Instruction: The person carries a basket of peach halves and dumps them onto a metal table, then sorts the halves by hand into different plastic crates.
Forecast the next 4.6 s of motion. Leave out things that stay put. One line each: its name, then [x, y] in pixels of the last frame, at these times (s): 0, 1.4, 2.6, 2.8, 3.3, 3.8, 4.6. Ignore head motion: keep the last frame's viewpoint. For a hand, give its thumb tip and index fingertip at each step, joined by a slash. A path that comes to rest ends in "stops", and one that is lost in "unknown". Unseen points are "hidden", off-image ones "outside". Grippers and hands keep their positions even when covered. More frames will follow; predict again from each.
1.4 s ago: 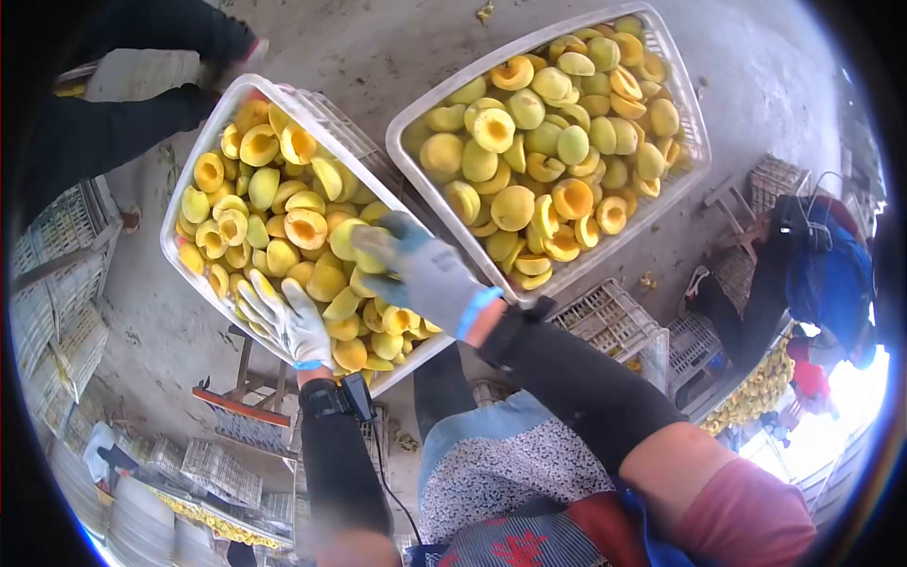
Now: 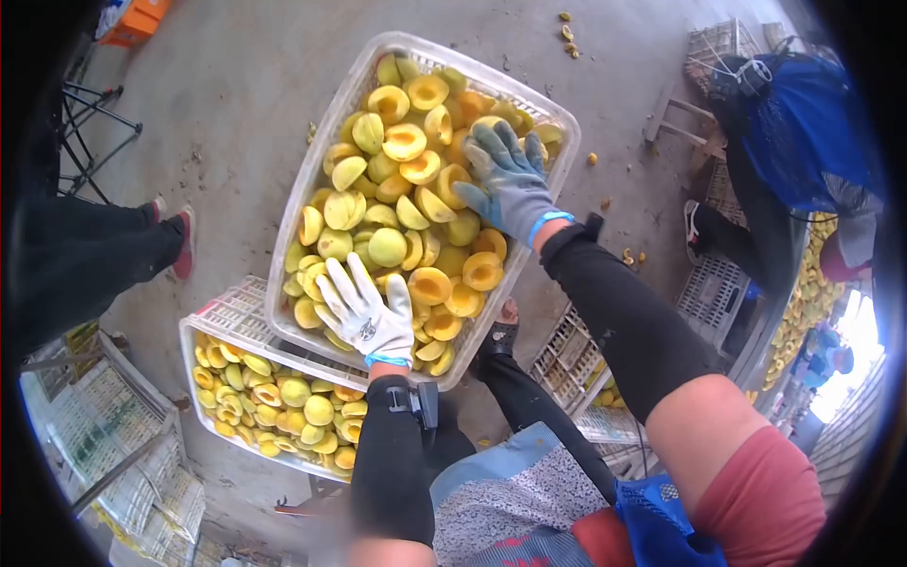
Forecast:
handful of yellow peach halves: hidden [566, 348] [470, 136] [462, 122] [414, 165] stops
left hand: [397, 274]/[351, 256] [539, 181]/[521, 146] [469, 107]/[434, 67] [488, 122]/[467, 84] [417, 121]/[407, 107] [455, 166]/[444, 128] [356, 266]/[318, 246]
right hand: [465, 185]/[475, 142] [584, 351]/[599, 338] [529, 117]/[528, 102] [528, 111]/[536, 99] [508, 166]/[505, 156] [463, 205]/[462, 178] [562, 363]/[563, 343]

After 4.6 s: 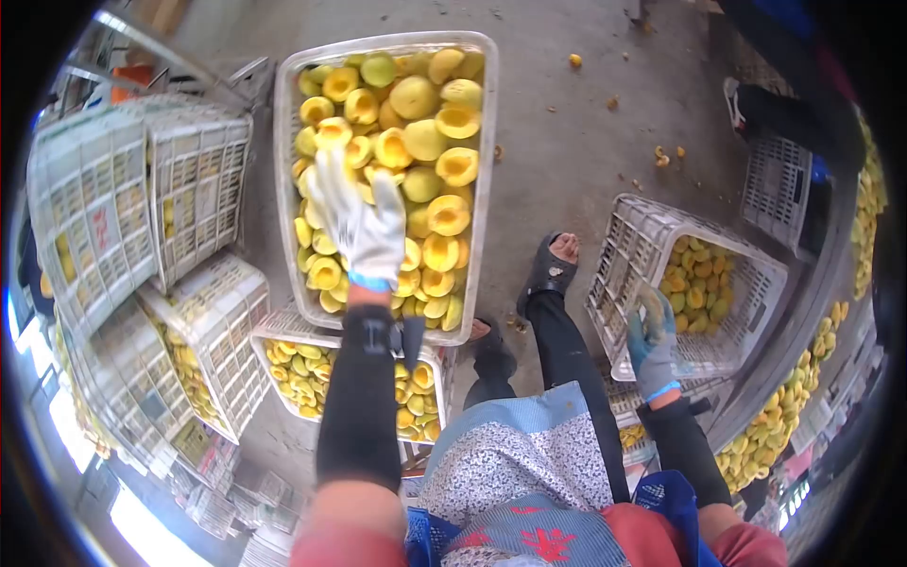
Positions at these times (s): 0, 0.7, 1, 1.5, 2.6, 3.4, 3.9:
left hand: [389, 173]/[339, 149] [344, 390]/[320, 398] [341, 380]/[324, 384] [348, 417]/[325, 409] [634, 422]/[632, 407] [633, 398]/[621, 396] [670, 419]/[679, 407]
right hand: [635, 315]/[642, 292] [611, 351]/[612, 321] [599, 356]/[597, 335] [643, 412]/[648, 398] [491, 479]/[494, 476] [611, 424]/[597, 415] [667, 417]/[664, 406]

